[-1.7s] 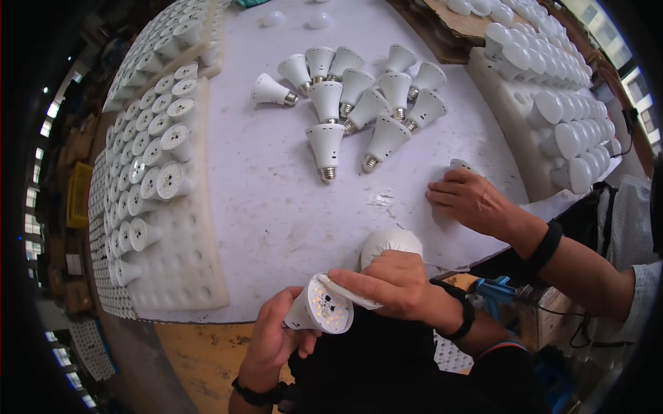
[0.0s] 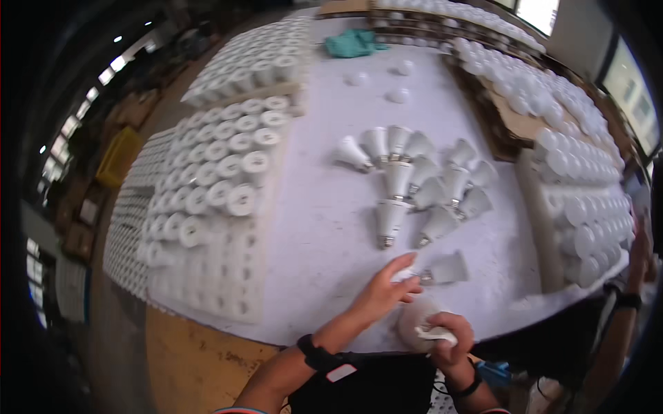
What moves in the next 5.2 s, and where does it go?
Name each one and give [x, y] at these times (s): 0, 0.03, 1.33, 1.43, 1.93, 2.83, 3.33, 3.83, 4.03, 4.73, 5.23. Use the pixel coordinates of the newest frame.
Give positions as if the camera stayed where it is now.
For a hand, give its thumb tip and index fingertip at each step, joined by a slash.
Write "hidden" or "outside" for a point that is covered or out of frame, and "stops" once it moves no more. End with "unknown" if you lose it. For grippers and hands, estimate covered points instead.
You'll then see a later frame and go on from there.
white glue piping bag: [421, 324] [420, 325] [425, 313] [425, 314] [426, 314] [424, 315] [430, 316] [442, 322] [445, 321] [398, 352] [375, 304]
white LED bulb body: [194, 231] [194, 231] [342, 328] [357, 335] [361, 344] [361, 340] [365, 288] [458, 268] [461, 245] stops
left hand: [395, 269]/[394, 258] [392, 272]/[392, 258] [305, 312]/[340, 323] [320, 318]/[352, 330] [328, 322]/[356, 335] [334, 355]/[339, 328] [336, 308]/[342, 292] [433, 263]/[438, 274] [421, 277]/[421, 267] [382, 375]/[396, 347] [378, 345]/[362, 324]
right hand: [437, 344]/[431, 322] [440, 340]/[433, 320] [398, 330]/[403, 313] [396, 332]/[400, 314] [392, 340]/[390, 319] [386, 344]/[393, 334] [410, 335]/[415, 329] [465, 322]/[456, 320] [480, 318]/[458, 317] [447, 267]/[406, 278] [359, 295]/[371, 269]

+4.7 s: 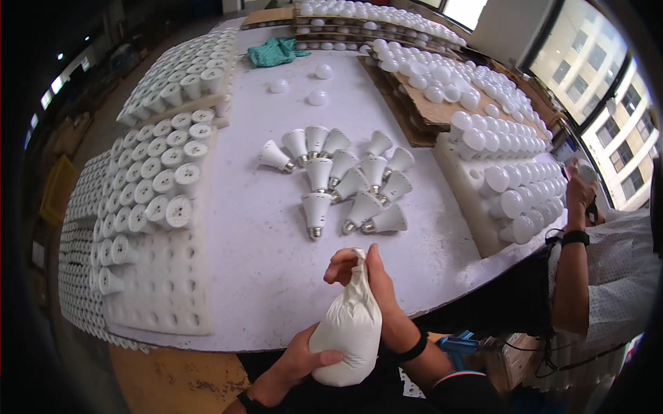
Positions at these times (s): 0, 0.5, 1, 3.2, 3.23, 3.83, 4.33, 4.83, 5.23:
white glue piping bag: [348, 331] [315, 289] [344, 295] [341, 293] [341, 292] [334, 282] [326, 286] [331, 293] [336, 299]
crumpled white rag: hidden hidden hidden hidden hidden hidden [103, 174] [50, 212] [243, 294]
left hand: [340, 355]/[346, 329] [329, 330]/[308, 312] [242, 336]/[234, 320] [75, 239]/[78, 240] [76, 225]/[78, 227] [125, 182]/[125, 176] [95, 181]/[95, 182] unknown
right hand: [374, 244]/[337, 260] [297, 282]/[304, 258] [351, 277]/[351, 256] [347, 264]/[350, 249] [347, 263]/[350, 243] [341, 261]/[342, 258] [332, 266]/[335, 260] [327, 275]/[327, 259] [328, 292]/[325, 273]

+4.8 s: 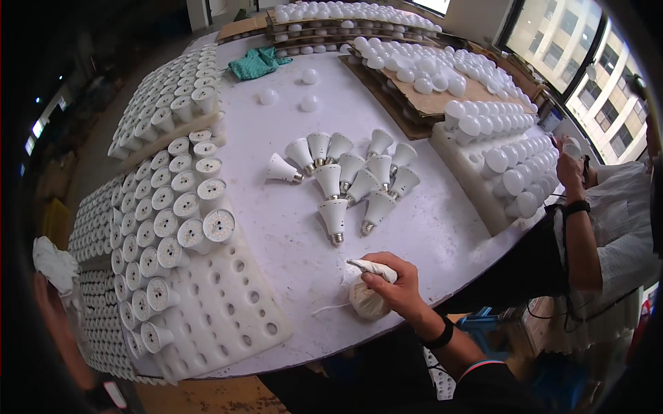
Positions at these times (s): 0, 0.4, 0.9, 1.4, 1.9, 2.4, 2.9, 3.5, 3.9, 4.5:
white glue piping bag: [370, 293] [376, 298] [355, 294] [372, 291] [383, 290] [379, 291] [382, 288] [382, 290] [379, 303] [382, 296]
crumpled white rag: [56, 265] [287, 312] [307, 300] [313, 302] [246, 315] [260, 313] [91, 367] [137, 358] [148, 372] [148, 372]
white LED bulb body: [156, 336] [156, 336] [156, 336] [156, 336] [156, 336] [156, 336] [156, 336] [156, 336] [154, 335] [324, 335]
right hand: [363, 277]/[360, 262] [367, 293]/[361, 276] [345, 302]/[337, 286] [341, 311]/[334, 293] [389, 277]/[380, 270] [384, 274]/[383, 258] [394, 253]/[391, 243] [396, 258]/[387, 254] [374, 293]/[371, 278] [362, 319]/[359, 301]

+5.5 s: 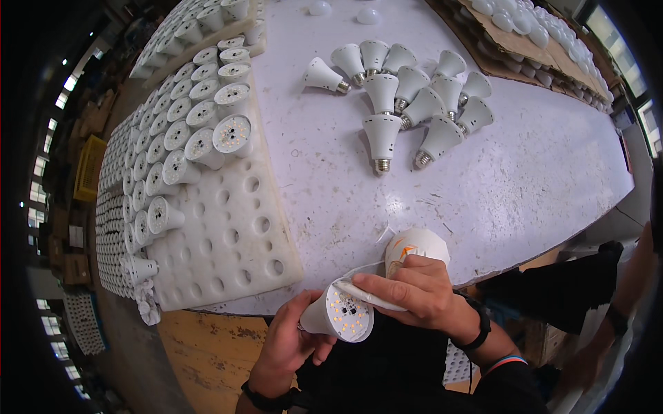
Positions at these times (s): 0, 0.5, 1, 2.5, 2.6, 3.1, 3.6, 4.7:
white glue piping bag: [414, 259] [418, 257] [422, 255] [439, 257] [446, 257] [423, 269] [407, 267] [422, 259]
white LED bulb body: [339, 313] [335, 312] [330, 304] [350, 224] [388, 221] [456, 163] stops
white LED bulb body: [141, 269] [141, 269] [141, 269] [141, 269] [141, 269] [141, 269] [138, 269] [341, 319]
left hand: [298, 292]/[335, 299] [294, 291]/[328, 297] [282, 304]/[305, 285] [313, 233]/[322, 219] [363, 219]/[370, 215] [316, 242]/[323, 227] [150, 264]/[148, 265] [296, 300]/[333, 304]
right hand: [375, 298]/[365, 277] [376, 297]/[366, 276] [374, 298]/[371, 279] [408, 311]/[413, 287] [422, 316]/[428, 288] [439, 277]/[430, 257] [394, 283]/[394, 263] [381, 302]/[379, 278]

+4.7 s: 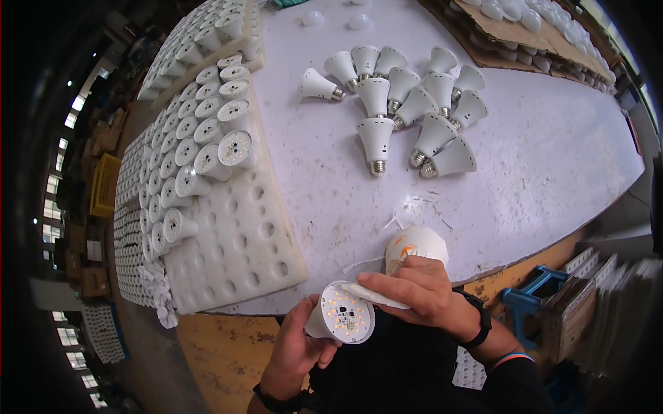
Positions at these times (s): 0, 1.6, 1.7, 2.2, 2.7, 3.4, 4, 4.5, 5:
white glue piping bag: [414, 256] [420, 253] [420, 253] [418, 252] [436, 259] [450, 241] [401, 253] [426, 248] [423, 252]
white LED bulb body: [339, 315] [337, 298] [338, 298] [332, 303] [346, 221] [486, 177] stops
white LED bulb body: [178, 227] [178, 227] [178, 227] [178, 227] [178, 227] [178, 227] [178, 227] [184, 247] [319, 277]
left hand: [298, 298]/[334, 301] [300, 324]/[300, 298] [301, 325]/[300, 302] [303, 325]/[295, 329] [304, 241]/[316, 222] [402, 210]/[407, 195] [185, 256]/[183, 247] [184, 250]/[190, 240] [281, 279]/[323, 276]
right hand: [377, 299]/[370, 274] [372, 303]/[375, 288] [372, 303]/[376, 289] [371, 311]/[379, 298] [414, 312]/[416, 291] [435, 266]/[435, 237] [390, 272]/[400, 213] [422, 248]/[429, 216] [410, 265]/[411, 227]

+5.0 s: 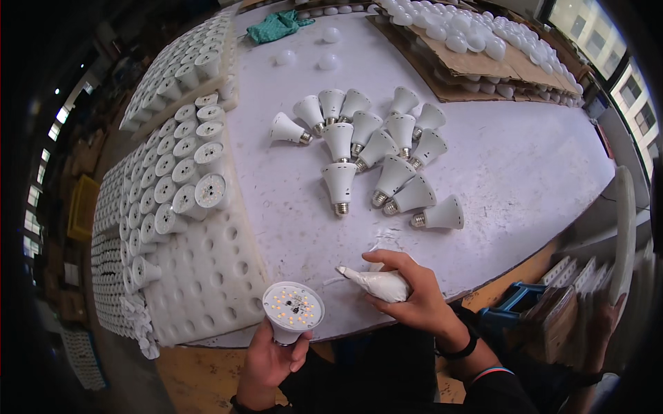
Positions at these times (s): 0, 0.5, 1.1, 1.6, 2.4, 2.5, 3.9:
white glue piping bag: [384, 286] [389, 274] [390, 276] [395, 276] [398, 275] [398, 275] [383, 283]
white LED bulb body: [291, 312] [328, 318] [331, 324] [331, 319] [327, 318] [326, 319] [445, 222]
left hand: [256, 313]/[295, 310] [290, 308]/[325, 313] [294, 310]/[327, 316] [295, 321]/[310, 305] [295, 343]/[291, 319] [294, 343]/[289, 323] [265, 295]/[273, 281]
right hand: [374, 298]/[372, 264] [362, 310]/[357, 280] [361, 315]/[354, 288] [363, 315]/[362, 297] [356, 321]/[362, 309] [356, 322]/[362, 311] [386, 276]/[390, 259]

